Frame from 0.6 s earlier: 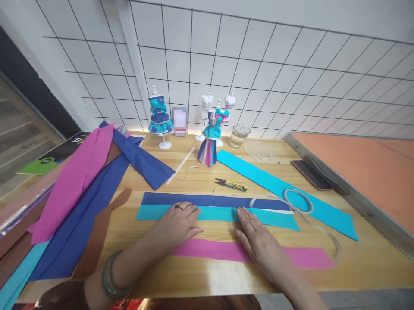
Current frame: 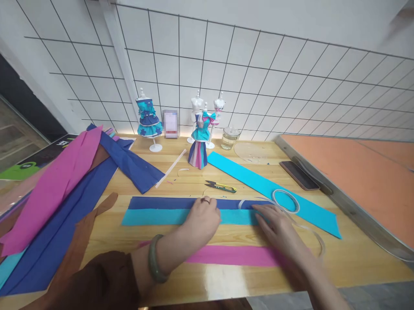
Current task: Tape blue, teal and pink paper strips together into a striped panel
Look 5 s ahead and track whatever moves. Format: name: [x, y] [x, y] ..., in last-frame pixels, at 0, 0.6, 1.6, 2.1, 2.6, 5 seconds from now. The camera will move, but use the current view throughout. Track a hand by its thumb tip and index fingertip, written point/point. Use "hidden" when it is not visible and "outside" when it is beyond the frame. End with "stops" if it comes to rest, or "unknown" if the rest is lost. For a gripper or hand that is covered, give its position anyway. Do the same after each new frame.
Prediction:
narrow teal paper strip: [223, 217] [191, 218] [189, 216] [186, 216] stops
white tape backing strip: [245, 202] [245, 202] [245, 202] [248, 200] [252, 205] [302, 213]
left hand: [219, 219]/[213, 215] [233, 228]/[230, 221] [233, 227]/[231, 222] [230, 211]/[226, 219] [230, 210]/[227, 217] [237, 214]/[225, 227]
right hand: [258, 216]/[251, 208] [251, 219]/[247, 215] [235, 222]/[230, 215] [247, 211]/[240, 204] [259, 210]/[253, 202] [246, 223]/[248, 201]

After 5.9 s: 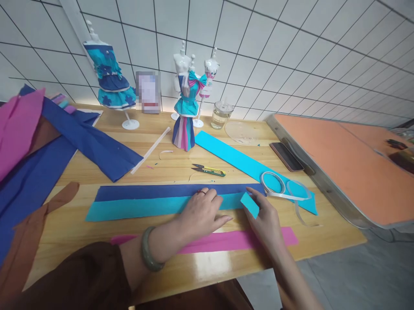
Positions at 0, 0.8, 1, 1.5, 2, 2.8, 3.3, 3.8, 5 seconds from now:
left hand: [230, 219]/[220, 205] [230, 229]/[226, 209] stops
right hand: [244, 203]/[246, 189] [263, 200]/[263, 202] [267, 201]/[266, 204] [269, 200]/[267, 203] [268, 199]/[267, 204] [270, 197]/[270, 203] [275, 210]/[264, 195] [277, 198]/[276, 192] [251, 211]/[249, 194]

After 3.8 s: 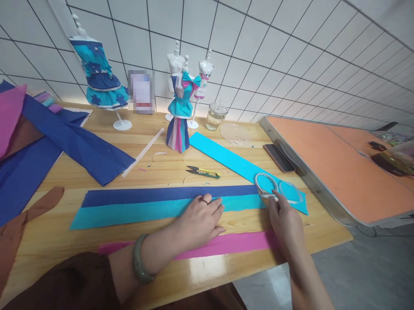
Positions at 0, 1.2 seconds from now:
right hand: [270, 200]/[270, 194] [246, 213]/[243, 196]

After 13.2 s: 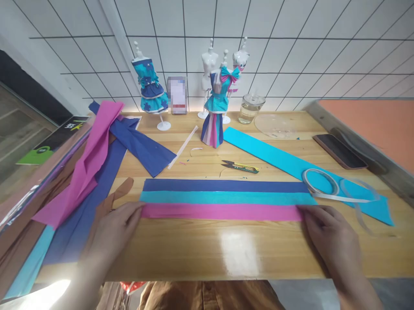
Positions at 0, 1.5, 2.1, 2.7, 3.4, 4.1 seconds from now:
left hand: [140, 208]/[145, 205] [132, 208]/[133, 206] [172, 235]/[168, 210] stops

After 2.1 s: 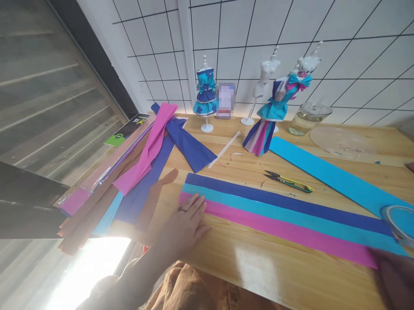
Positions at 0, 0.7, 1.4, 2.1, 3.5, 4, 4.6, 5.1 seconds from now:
narrow pink paper strip: [263, 223] [260, 223] [259, 220] [257, 219] [251, 217] stops

